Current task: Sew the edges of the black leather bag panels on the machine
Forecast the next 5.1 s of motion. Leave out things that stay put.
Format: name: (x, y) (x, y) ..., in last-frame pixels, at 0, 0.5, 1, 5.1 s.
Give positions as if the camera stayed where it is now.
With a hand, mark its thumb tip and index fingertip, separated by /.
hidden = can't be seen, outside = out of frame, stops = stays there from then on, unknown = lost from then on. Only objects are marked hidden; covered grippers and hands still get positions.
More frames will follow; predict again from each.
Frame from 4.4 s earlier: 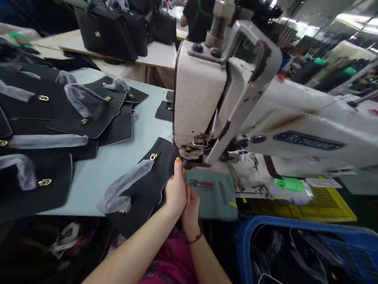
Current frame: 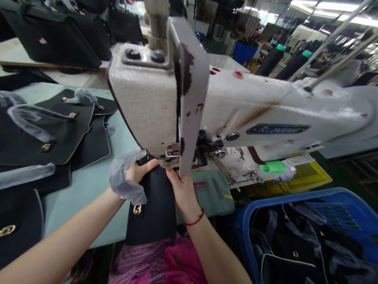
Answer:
black leather bag panel with wrapped handle: (154, 201) (152, 195) (141, 186) (154, 173)
right hand: (167, 169)/(167, 183) (172, 169)/(176, 184) (170, 168)/(166, 180) (166, 176)/(175, 191)

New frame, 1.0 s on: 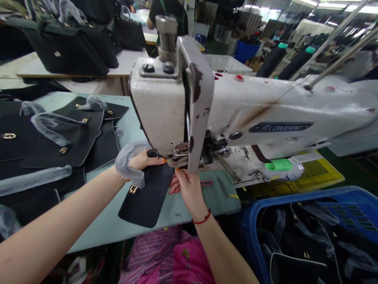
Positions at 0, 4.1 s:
black leather bag panel with wrapped handle: (151, 185) (162, 173)
right hand: (176, 168)/(173, 180) (174, 176)/(182, 190)

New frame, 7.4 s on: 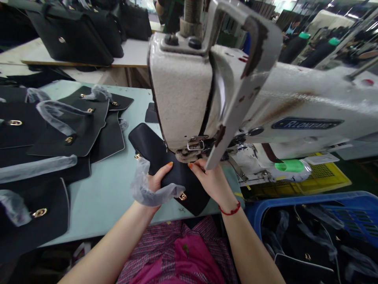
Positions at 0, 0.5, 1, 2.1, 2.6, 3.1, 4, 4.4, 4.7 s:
black leather bag panel with wrapped handle: (168, 170) (168, 162) (161, 161) (164, 163) (167, 163) (164, 157) (152, 150) (148, 157) (145, 170)
right hand: (191, 163)/(191, 170) (186, 166)/(183, 176) (181, 185)/(172, 182) (182, 188)/(181, 200) (185, 184)/(185, 196) (183, 169)/(181, 180) (177, 191)/(174, 198) (178, 190)/(178, 201) (191, 179)/(186, 176)

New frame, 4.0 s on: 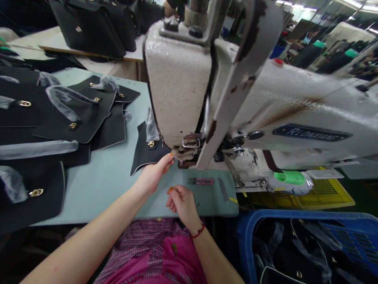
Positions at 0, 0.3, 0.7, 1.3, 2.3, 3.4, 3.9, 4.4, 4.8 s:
black leather bag panel with wrapped handle: (151, 144) (146, 151) (142, 164) (146, 163) (127, 180) (124, 175) (128, 162) (121, 160) (119, 162)
left hand: (173, 157)/(167, 165) (173, 159)/(178, 168) (173, 173)/(178, 173) (156, 171)/(162, 147) (163, 181)/(160, 155) unknown
right hand: (172, 189)/(168, 195) (173, 188)/(171, 199) (186, 179)/(182, 175) (171, 164)/(176, 181) (182, 182)/(184, 196) (179, 176)/(176, 195) (178, 161)/(173, 176) (179, 161)/(172, 172) (179, 163)/(173, 175)

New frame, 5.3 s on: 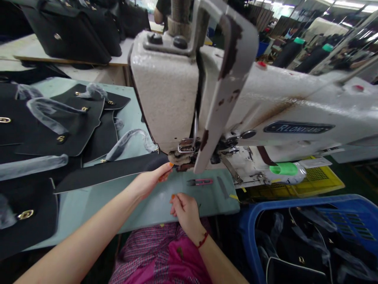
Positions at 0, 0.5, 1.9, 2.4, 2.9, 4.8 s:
black leather bag panel with wrapped handle: (112, 170) (111, 170) (125, 216) (125, 220) (154, 232) (161, 222)
left hand: (173, 165)/(167, 176) (172, 162)/(167, 169) (170, 186)/(177, 192) unknown
right hand: (175, 195)/(170, 206) (174, 197)/(170, 209) (184, 175)/(176, 179) (165, 169)/(165, 186) (170, 172)/(176, 187) unknown

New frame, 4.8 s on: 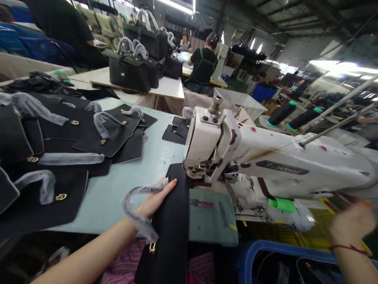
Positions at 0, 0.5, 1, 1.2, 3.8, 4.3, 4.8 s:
black leather bag panel with wrapped handle: (168, 225) (169, 223) (152, 223) (144, 223) (176, 140) stops
black leather bag panel with wrapped handle: (41, 199) (41, 199) (41, 199) (41, 199) (150, 191) (146, 193) (157, 191)

